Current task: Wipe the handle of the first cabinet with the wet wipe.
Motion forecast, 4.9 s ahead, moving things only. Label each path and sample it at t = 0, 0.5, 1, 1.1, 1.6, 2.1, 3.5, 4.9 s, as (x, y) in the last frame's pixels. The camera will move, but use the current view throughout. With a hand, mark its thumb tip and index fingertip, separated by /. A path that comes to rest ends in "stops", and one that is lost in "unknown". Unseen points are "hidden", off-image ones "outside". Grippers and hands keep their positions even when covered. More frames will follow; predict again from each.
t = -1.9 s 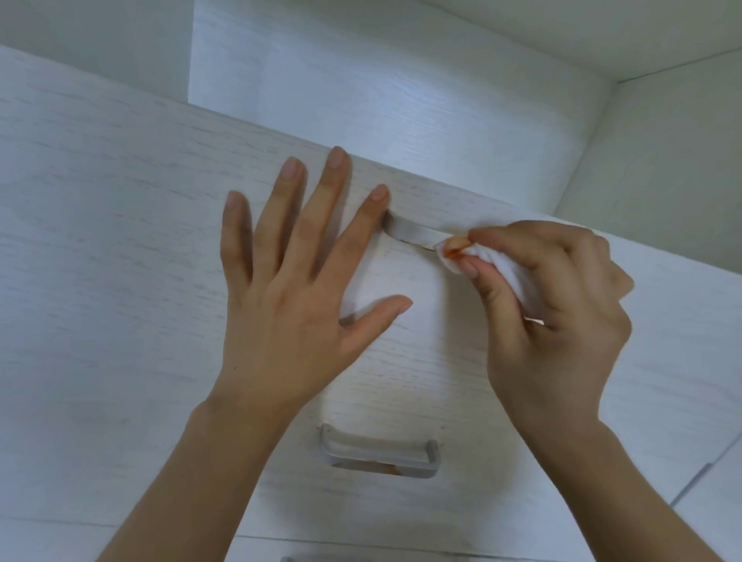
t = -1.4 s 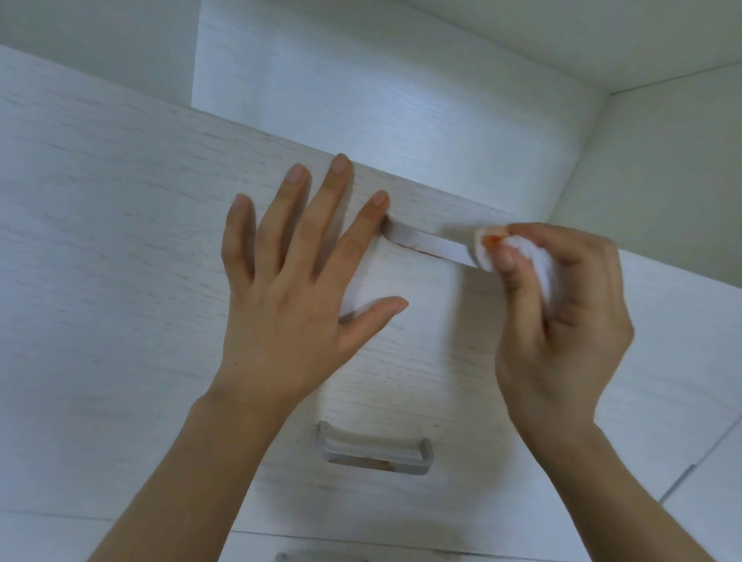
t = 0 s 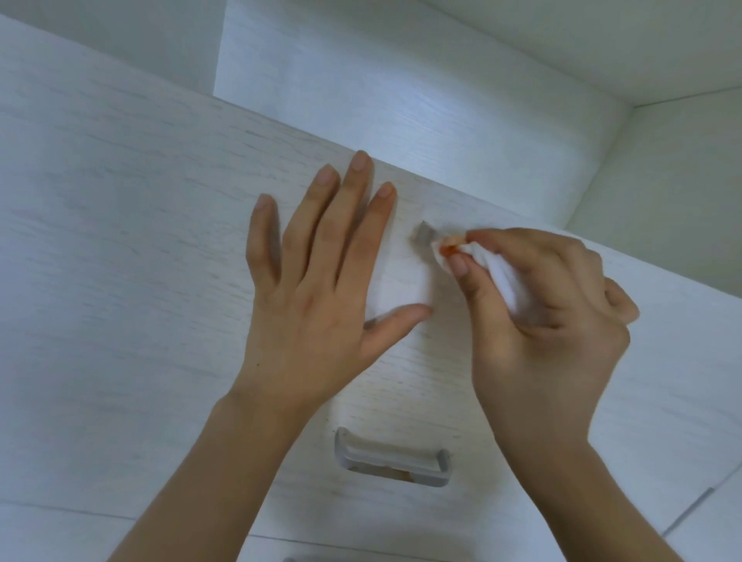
crumpled white wet wipe: (481, 264) (455, 236) (516, 260) (480, 252) (545, 277) (589, 305) (458, 480) (424, 477)
left hand: (423, 283)/(368, 183) (416, 275)/(372, 186) (412, 286)/(366, 182) (411, 284)/(367, 184) (408, 285)/(368, 186) (414, 307)/(387, 214) (343, 429)/(339, 348) (343, 422)/(332, 339)
right hand: (452, 246)/(462, 235) (419, 218)/(430, 220) (488, 221)/(500, 235) (446, 219)/(463, 222) (516, 246)/(530, 257) (586, 276)/(578, 272) (456, 472)/(450, 447) (423, 476)/(426, 444)

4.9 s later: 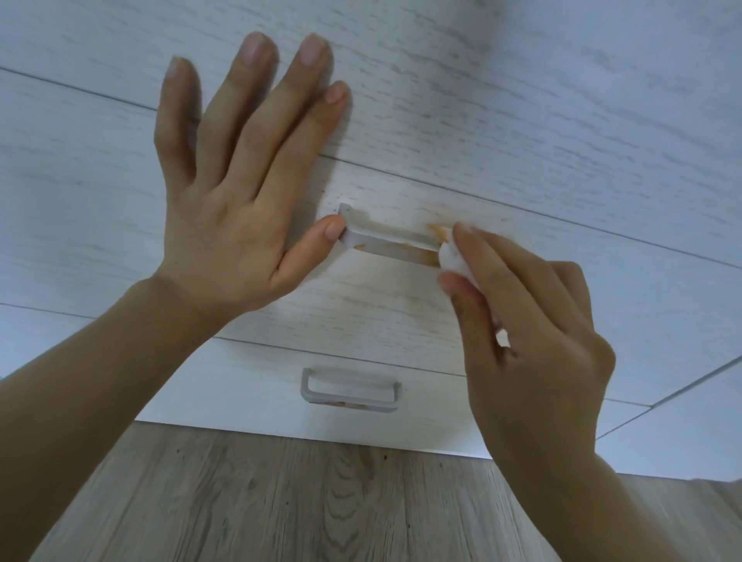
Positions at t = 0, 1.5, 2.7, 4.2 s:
crumpled white wet wipe: (459, 262) (434, 258) (424, 257) (347, 231)
left hand: (343, 184)/(319, 59) (308, 251)/(305, 155) (314, 254)/(304, 157) (326, 254)/(308, 169)
right hand: (458, 259)/(464, 222) (420, 246)/(431, 223) (401, 247)/(412, 227) (315, 218)/(330, 211)

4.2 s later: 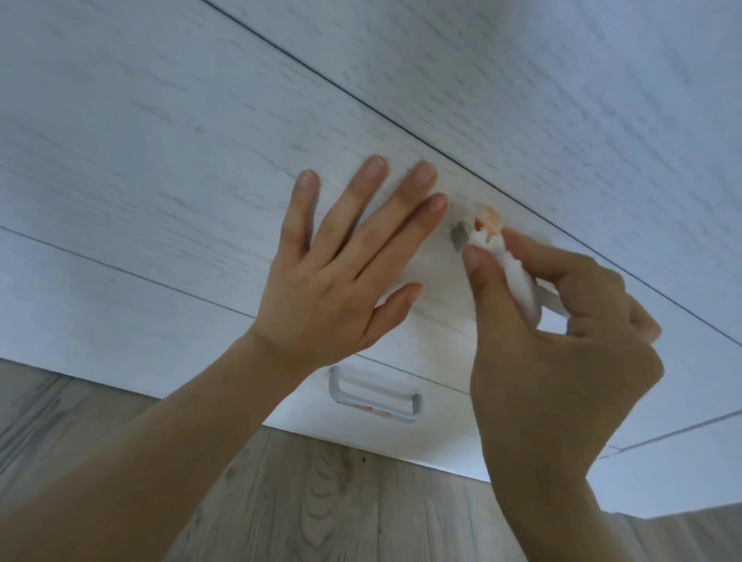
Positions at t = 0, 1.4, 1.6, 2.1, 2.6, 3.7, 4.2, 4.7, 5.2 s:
crumpled white wet wipe: (502, 257) (477, 425) (442, 415) (420, 420) (405, 417) (401, 410) (379, 406) (383, 405) (379, 410)
left hand: (420, 263)/(431, 177) (327, 379)/(338, 315) (332, 379)/(339, 316) (336, 388)/(344, 323) (329, 384)/(342, 320) (333, 377)/(343, 320) (326, 403)/(315, 334) (328, 400)/(319, 341) (323, 395)/(315, 330)
right hand: (463, 235)/(492, 235) (473, 413)/(478, 403) (437, 409)/(448, 397) (417, 423)/(423, 406) (402, 411)/(402, 393) (383, 411)/(391, 393) (366, 406)/(376, 389) (366, 400)/(372, 382) (361, 399)/(363, 389)

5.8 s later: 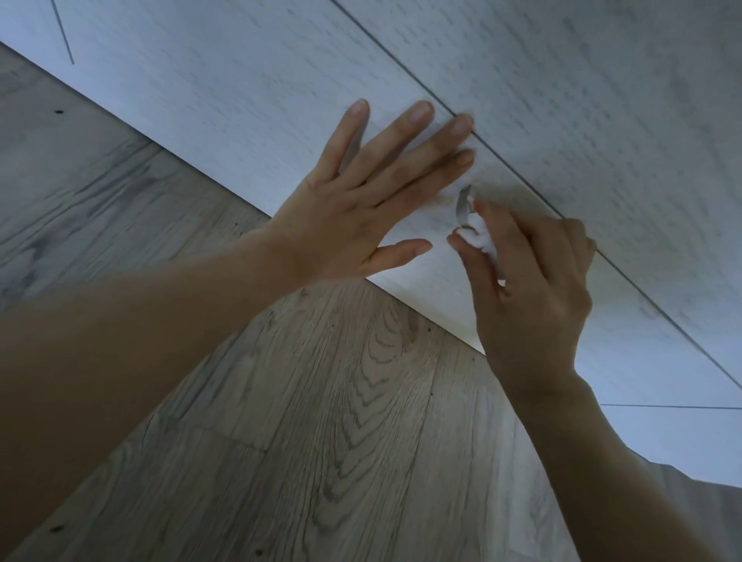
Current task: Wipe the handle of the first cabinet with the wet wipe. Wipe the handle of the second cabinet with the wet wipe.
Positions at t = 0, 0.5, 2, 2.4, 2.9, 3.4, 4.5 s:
crumpled white wet wipe: (479, 233) (514, 243) (566, 248) hidden hidden hidden hidden
left hand: (433, 225)/(459, 134) (428, 223)/(458, 137) (394, 164)/(447, 52) unknown
right hand: (467, 225)/(488, 204) (490, 230)/(506, 216) (543, 237)/(567, 211) unknown

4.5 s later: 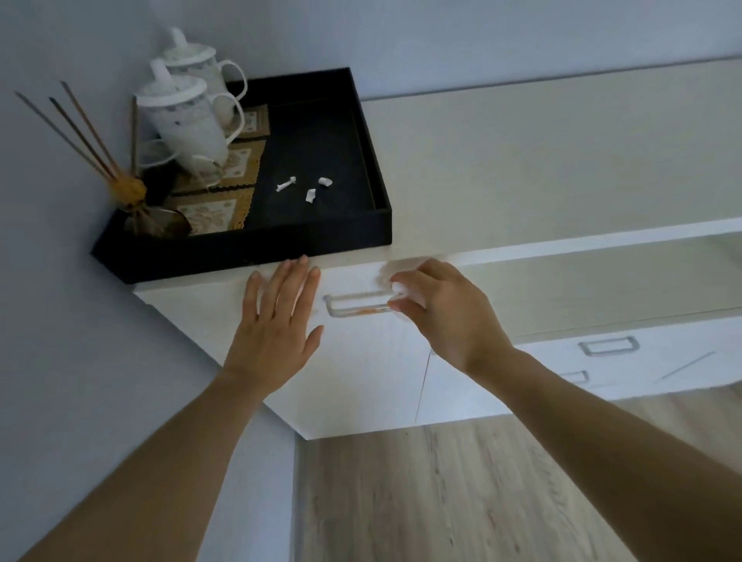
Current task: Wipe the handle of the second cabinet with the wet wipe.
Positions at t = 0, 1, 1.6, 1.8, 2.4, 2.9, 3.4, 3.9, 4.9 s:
crumpled white wet wipe: (400, 291) (414, 294) (429, 297) (416, 297) (409, 303) (388, 311) (395, 315) (389, 318) (377, 313)
left hand: (314, 323)/(307, 265) (333, 296)/(306, 259) (335, 296)/(307, 259) (334, 297)/(308, 257) (309, 293)/(297, 262) stops
right hand: (393, 296)/(390, 279) (414, 289)/(417, 276) (438, 289)/(439, 286) (412, 294)/(420, 284) (410, 303)/(416, 287) (384, 311)/(395, 299) (390, 308)/(397, 314) (384, 311)/(392, 323) (368, 312)/(382, 304)

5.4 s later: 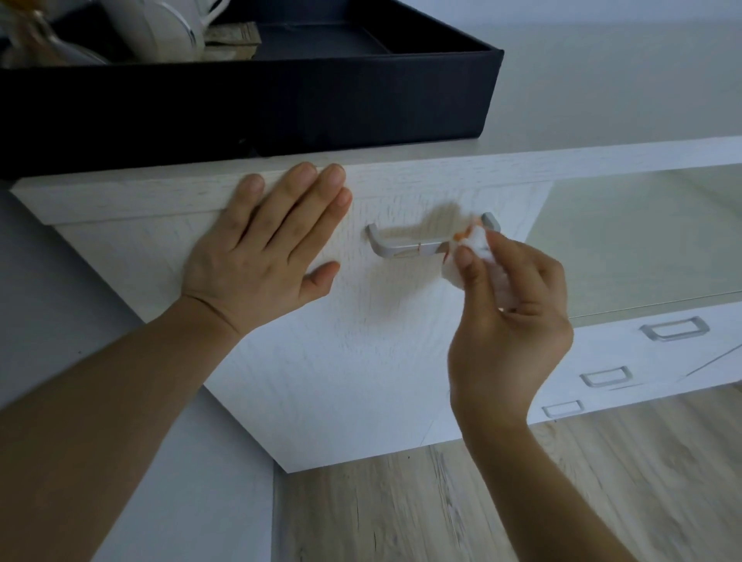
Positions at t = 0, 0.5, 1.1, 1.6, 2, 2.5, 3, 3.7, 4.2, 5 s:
crumpled white wet wipe: (473, 251) (413, 249) (420, 264) (386, 258) (403, 257) (500, 237) (492, 246) (526, 174) hidden hidden
left hand: (332, 246)/(335, 175) (332, 246)/(334, 177) (337, 250)/(339, 181) (337, 250)/(340, 182) (335, 248)/(340, 179) (332, 245)/(335, 176) (328, 244)/(329, 175) (357, 242)/(364, 163) unknown
right hand: (458, 250)/(478, 222) (407, 254)/(418, 227) (414, 250)/(436, 261) (374, 239)/(401, 258) (392, 240)/(417, 247) (517, 226)/(511, 214) (495, 223)/(498, 218) (525, 144)/(530, 150) unknown

